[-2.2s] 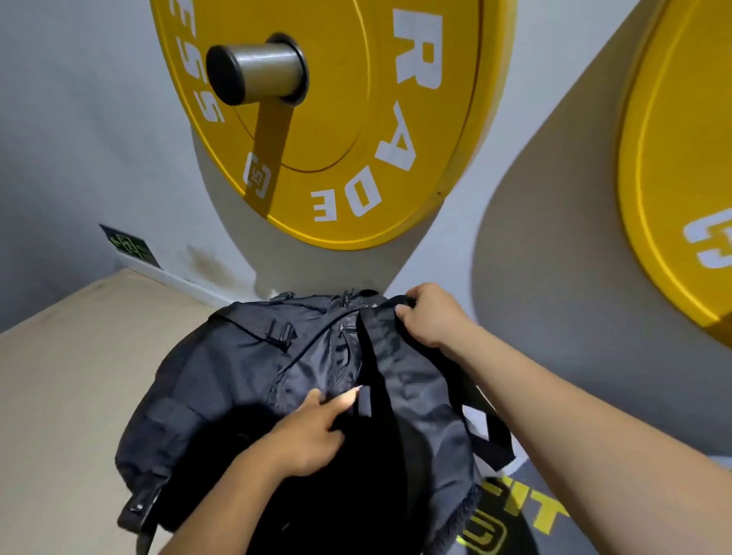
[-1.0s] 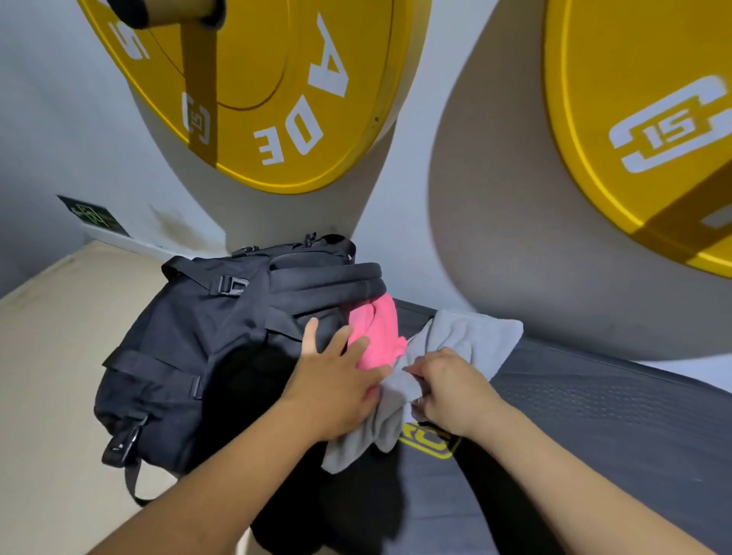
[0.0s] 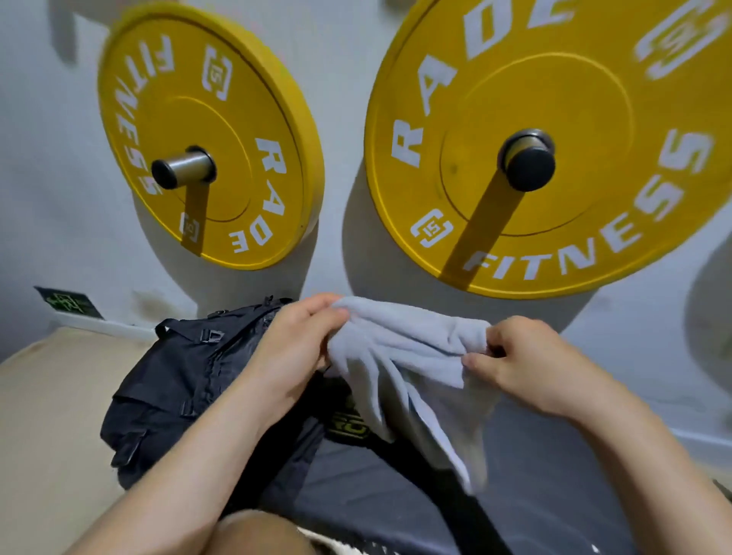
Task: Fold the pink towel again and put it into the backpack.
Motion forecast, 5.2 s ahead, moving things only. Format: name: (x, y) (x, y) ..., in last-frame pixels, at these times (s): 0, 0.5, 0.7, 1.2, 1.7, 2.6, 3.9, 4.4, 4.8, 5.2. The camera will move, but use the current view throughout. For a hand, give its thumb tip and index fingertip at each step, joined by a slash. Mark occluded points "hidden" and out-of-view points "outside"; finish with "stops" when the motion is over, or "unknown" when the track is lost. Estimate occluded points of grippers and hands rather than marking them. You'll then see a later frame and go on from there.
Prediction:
black backpack: (200, 389) (200, 389) (200, 389) (200, 389) (200, 389) (200, 389) (194, 372) (212, 379) stops
light grey towel: (412, 366) outside hidden outside (570, 415) (472, 453) (429, 408) (449, 426) (422, 426) (437, 439)
left hand: (351, 316)/(368, 316) (607, 336)/outside unknown
right hand: (461, 349)/(510, 363) (649, 486)/(563, 234) outside outside outside (508, 463)/(501, 444) (243, 371)/(248, 347) (367, 376)/(371, 373) (339, 366)/(350, 336) (399, 372)/(394, 342)

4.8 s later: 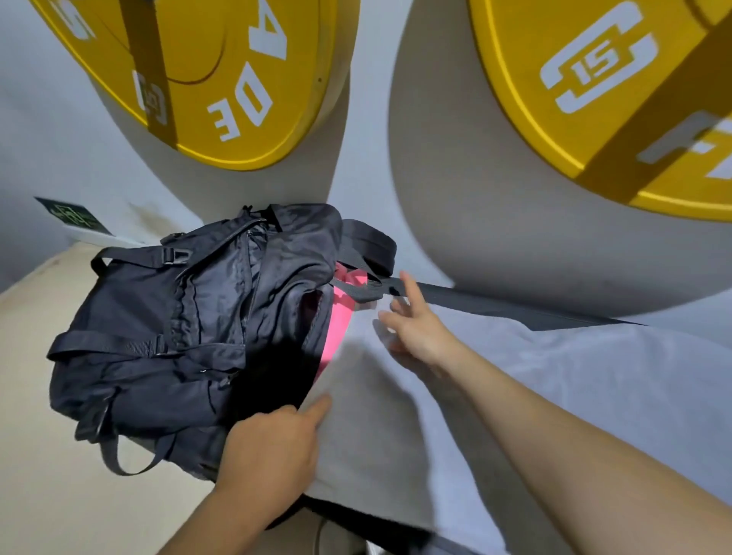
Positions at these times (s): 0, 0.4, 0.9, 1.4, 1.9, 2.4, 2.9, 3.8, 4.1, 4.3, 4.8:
light grey towel: (515, 423) (551, 460) (500, 435) (522, 449) (532, 456) (550, 463) (566, 474) (679, 517) (568, 475) (538, 473) (519, 466)
left hand: (303, 460)/(335, 405) (364, 392)/(384, 361) outside outside outside outside outside outside (463, 546)/(484, 553) (403, 517)/(416, 523) (394, 509)/(405, 518)
right hand: (380, 316)/(396, 273) (476, 334)/(468, 286) outside outside outside outside outside outside (529, 269)/(531, 283) (464, 290)/(470, 303) (441, 318)/(441, 322)

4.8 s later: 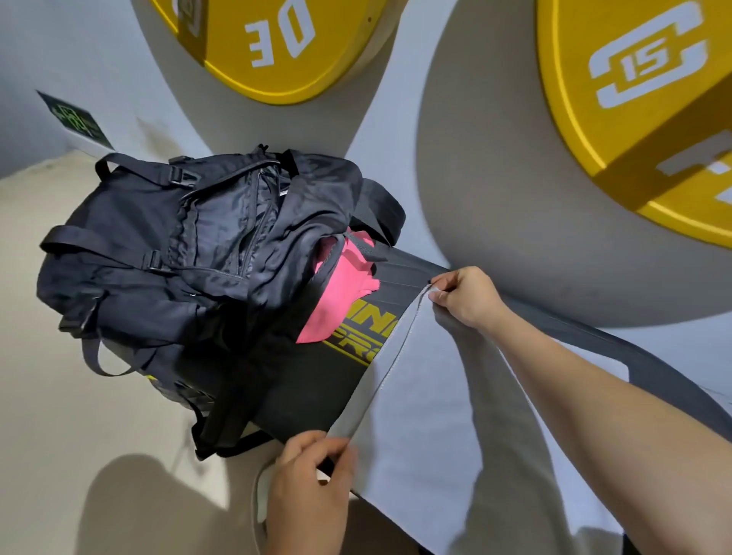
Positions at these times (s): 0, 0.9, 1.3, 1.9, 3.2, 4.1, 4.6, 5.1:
light grey towel: (475, 435) (445, 398) hidden outside (517, 448) (559, 446) (543, 439) (545, 439)
left hand: (353, 451)/(364, 456) (316, 371)/(254, 456) unknown
right hand: (432, 293)/(431, 297) (654, 257)/(663, 249) unknown

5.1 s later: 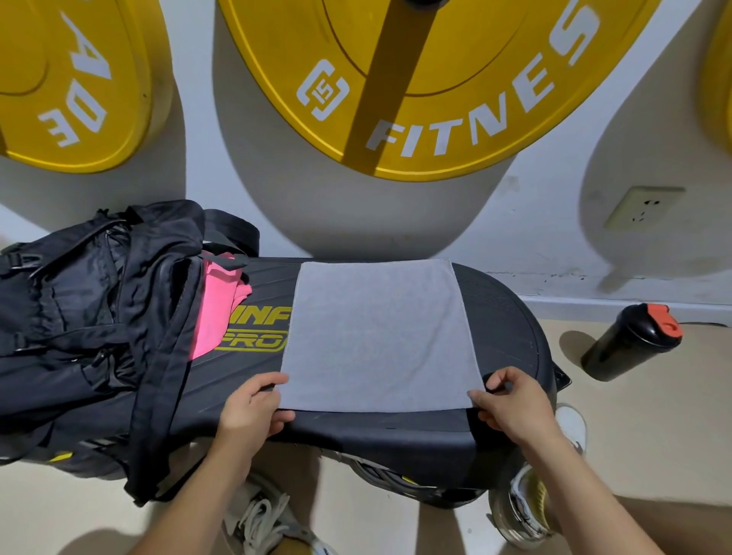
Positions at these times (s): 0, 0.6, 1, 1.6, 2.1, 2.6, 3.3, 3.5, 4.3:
light grey towel: (380, 335) (379, 349) (383, 380) (372, 339) (371, 337) (369, 337) (377, 335) (377, 337) (373, 340)
left hand: (276, 398)/(288, 384) (281, 417)/(297, 406) (278, 462)/(264, 476) (291, 301)/(287, 328) (290, 299)/(289, 304) (290, 302)/(281, 294) (361, 343)/(354, 312) (355, 331)/(349, 309) (301, 330)/(293, 314)
right hand: (471, 392)/(491, 391) (481, 418)/(471, 410) (508, 442)/(504, 445) (453, 288)/(449, 295) (447, 285)/(451, 297) (445, 286)/(450, 295) (356, 331)/(356, 316) (403, 321)/(412, 296) (440, 314)/(438, 298)

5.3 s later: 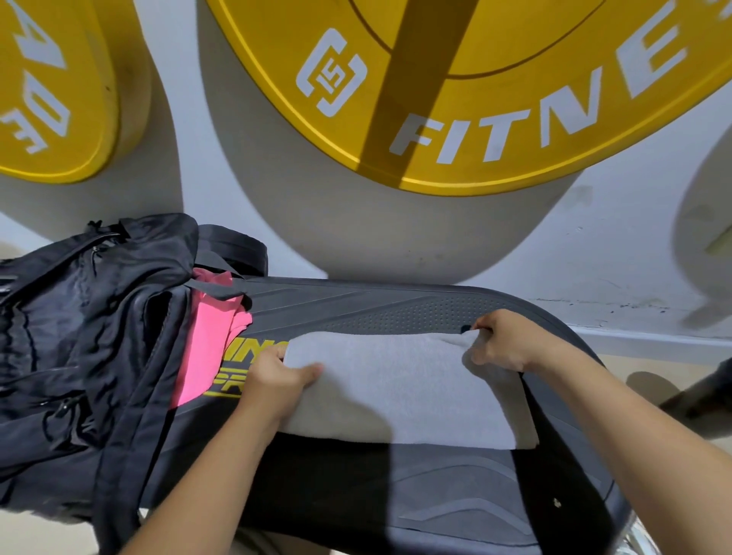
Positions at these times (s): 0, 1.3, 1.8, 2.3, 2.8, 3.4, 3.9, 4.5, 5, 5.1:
light grey towel: (400, 389) (383, 428) (381, 453) (396, 527) (399, 472) (392, 457) (402, 458) (388, 458) (394, 449) (394, 450)
left hand: (322, 364)/(310, 358) outside/(375, 507) outside/(402, 504) outside (352, 429)/(346, 463) (350, 407)/(337, 415) (400, 443)/(383, 404) (354, 433)/(344, 394) (367, 530)/(374, 480) (356, 524)/(378, 476)
right hand: (475, 355)/(471, 348) (415, 461)/(416, 434) outside/(392, 493) outside (425, 414)/(426, 407) (417, 385)/(431, 392) (420, 420)/(433, 368) (396, 454)/(410, 396) (384, 533)/(386, 467) (405, 537)/(401, 472)

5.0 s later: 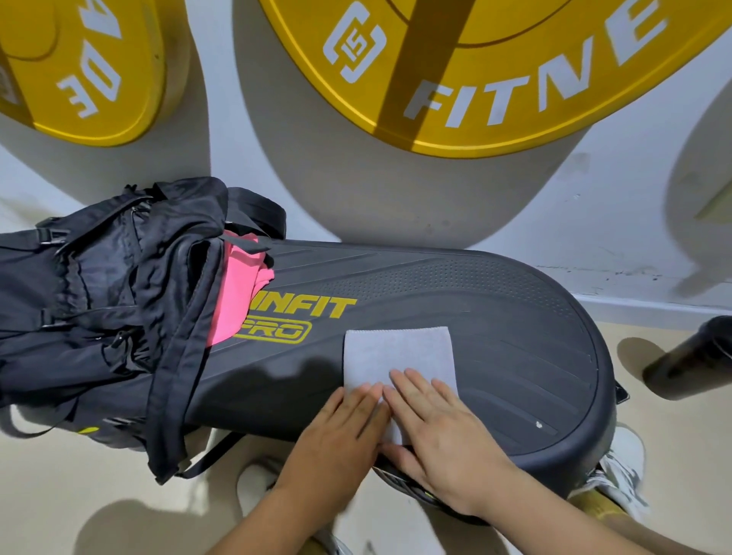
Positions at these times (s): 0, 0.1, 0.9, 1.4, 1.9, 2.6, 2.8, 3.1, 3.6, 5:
light grey towel: (400, 380) (400, 381) (407, 427) (406, 412) (408, 396) (420, 364) (401, 363) (394, 389) outside (104, 270)
left hand: (376, 442)/(382, 405) (366, 435)/(386, 400) (386, 465)/(408, 419) (370, 434)/(366, 417) (366, 398)/(350, 388) (397, 404)/(394, 370) (395, 357)/(391, 353) (414, 389)/(402, 378) (389, 491)/(324, 450) (2, 263)/(23, 273)
right hand: (391, 440)/(393, 395) (408, 447)/(406, 401) (461, 519)/(428, 457) (441, 438)/(435, 417) (442, 382)/(466, 368) (438, 396)/(452, 362) (445, 367)/(471, 335) (403, 398)/(397, 340) (455, 541)/(329, 504) (84, 254)/(137, 259)

